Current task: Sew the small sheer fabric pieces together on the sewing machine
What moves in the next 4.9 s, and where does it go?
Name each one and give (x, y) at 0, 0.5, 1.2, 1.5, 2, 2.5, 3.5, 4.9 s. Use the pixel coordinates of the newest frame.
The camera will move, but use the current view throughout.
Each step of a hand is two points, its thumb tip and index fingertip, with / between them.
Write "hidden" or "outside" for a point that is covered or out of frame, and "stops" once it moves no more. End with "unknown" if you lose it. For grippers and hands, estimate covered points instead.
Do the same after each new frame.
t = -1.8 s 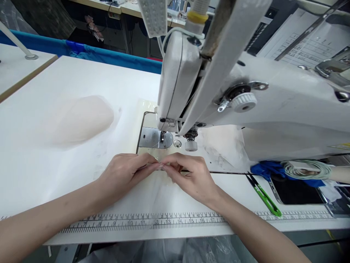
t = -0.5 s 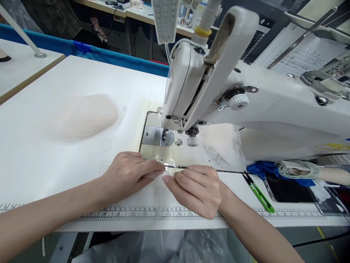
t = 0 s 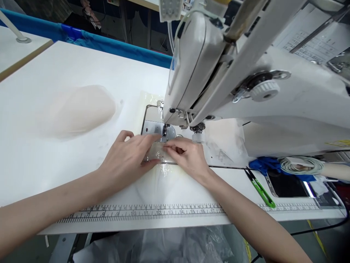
small sheer pale pink fabric piece: (160, 151) (165, 151) (165, 147) (166, 147) (166, 145) (164, 153) (165, 149) (162, 143)
left hand: (157, 153)/(159, 141) (155, 157)/(167, 153) (161, 150)/(168, 142) (162, 151)/(167, 142) (163, 149)/(168, 139) (145, 178)/(156, 170) unknown
right hand: (167, 147)/(164, 149) (169, 144)/(168, 144) (173, 144)/(171, 139) (173, 143)/(172, 139) (173, 142)/(171, 133) (175, 166)/(173, 164) (180, 149)/(174, 151) (175, 144)/(169, 143)

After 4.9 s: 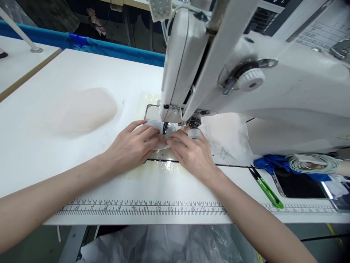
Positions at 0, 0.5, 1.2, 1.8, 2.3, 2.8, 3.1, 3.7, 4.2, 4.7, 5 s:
small sheer pale pink fabric piece: (161, 140) (163, 140) (163, 136) (162, 133) (163, 132) (162, 132) (157, 134) (162, 139) (166, 143) stops
left hand: (156, 142)/(165, 138) (155, 151)/(164, 144) (155, 144)/(163, 138) (155, 141)/(163, 136) (155, 139)/(164, 134) (161, 151)/(159, 131) (150, 136)/(156, 133) (155, 141)/(166, 137) (161, 149)/(167, 139) (164, 151)/(167, 139) (165, 150)/(166, 137)
right hand: (175, 141)/(168, 141) (174, 146)/(167, 150) (171, 144)/(168, 141) (170, 144)/(169, 140) (171, 142)/(169, 137) (174, 141)/(169, 137) (171, 149)/(157, 144) (178, 147)/(165, 146) (169, 147)/(169, 141) (169, 146)/(171, 141) (170, 145)/(172, 142)

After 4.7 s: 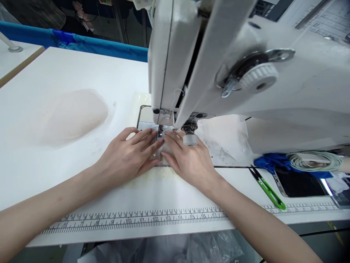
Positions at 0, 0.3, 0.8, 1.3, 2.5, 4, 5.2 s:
small sheer pale pink fabric piece: (161, 148) (163, 146) (159, 146) (159, 145) (158, 141) (158, 135) (148, 152)
left hand: (159, 156)/(162, 142) (160, 155)/(161, 141) (156, 171)/(160, 151) (155, 167)/(160, 154) (152, 161)/(158, 149) (153, 147)/(153, 133) (153, 157)/(154, 156)
right hand: (165, 150)/(167, 144) (165, 150)/(168, 145) (161, 167)/(165, 156) (169, 157)/(163, 160) (167, 156)/(162, 155) (173, 146)/(168, 142) (156, 168)/(161, 157)

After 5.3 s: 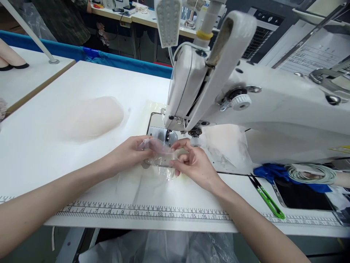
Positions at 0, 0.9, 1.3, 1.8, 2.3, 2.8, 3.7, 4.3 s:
small sheer pale pink fabric piece: (160, 150) (157, 159) (157, 160) (157, 161) (155, 164) (155, 162) (163, 153) (164, 147)
left hand: (160, 153)/(162, 154) (165, 158)/(170, 157) (158, 152)/(165, 153) (161, 156)/(161, 160) (162, 159)/(160, 163) (166, 163)/(159, 167) (165, 167)/(169, 154) (165, 156)/(170, 145)
right hand: (169, 162)/(172, 151) (168, 160)/(170, 161) (169, 159)/(170, 157) (169, 161)/(165, 160) (168, 163)/(164, 164) (172, 163)/(166, 166) (173, 147)/(171, 150) (177, 153)/(171, 145)

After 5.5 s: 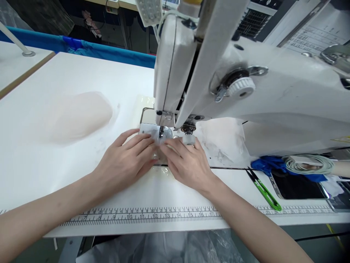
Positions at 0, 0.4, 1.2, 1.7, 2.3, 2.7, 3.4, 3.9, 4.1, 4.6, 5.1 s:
small sheer pale pink fabric piece: (156, 142) (154, 146) (155, 144) (155, 142) (156, 140) (155, 137) (157, 133) (155, 133) (156, 136) (152, 144) (159, 143)
left hand: (156, 160)/(158, 150) (141, 150)/(145, 159) (155, 150)/(148, 154) (153, 158)/(163, 151) (153, 148)/(163, 143) (152, 153)/(161, 147) (152, 145)/(162, 142) (155, 150)/(161, 138) (157, 160)/(152, 141) (143, 140)/(159, 139) (147, 145)/(161, 143)
right hand: (171, 152)/(163, 146) (165, 156)/(159, 151) (167, 146)/(163, 148) (169, 152)/(165, 155) (171, 146)/(164, 144) (175, 147)/(164, 145) (175, 145)/(164, 141) (176, 145)/(166, 141) (178, 146)/(168, 145) (163, 156)/(156, 152) (162, 152)/(164, 151)

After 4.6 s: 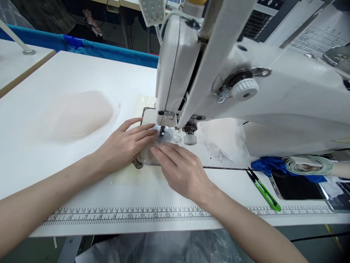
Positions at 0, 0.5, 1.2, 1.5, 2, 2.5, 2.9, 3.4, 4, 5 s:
small sheer pale pink fabric piece: (153, 144) (159, 143) (161, 142) (161, 140) (160, 140) (159, 139) (159, 137) (160, 137) (159, 136) (153, 176)
left hand: (144, 140)/(160, 139) (148, 144)/(162, 143) (154, 151)/(163, 142) (154, 150)/(163, 143) (152, 149)/(162, 140) (152, 151)/(160, 141) (151, 149)/(160, 139) (151, 146)/(161, 138) (152, 141)/(158, 130) (141, 205)/(115, 221)
right hand: (164, 156)/(156, 151) (163, 152)/(165, 151) (166, 146)/(169, 150) (167, 147)/(168, 148) (171, 152)/(164, 146) (171, 147)/(166, 152) (171, 146)/(164, 149) (165, 151)/(164, 147) (166, 149)/(163, 141) (157, 167)/(155, 167)

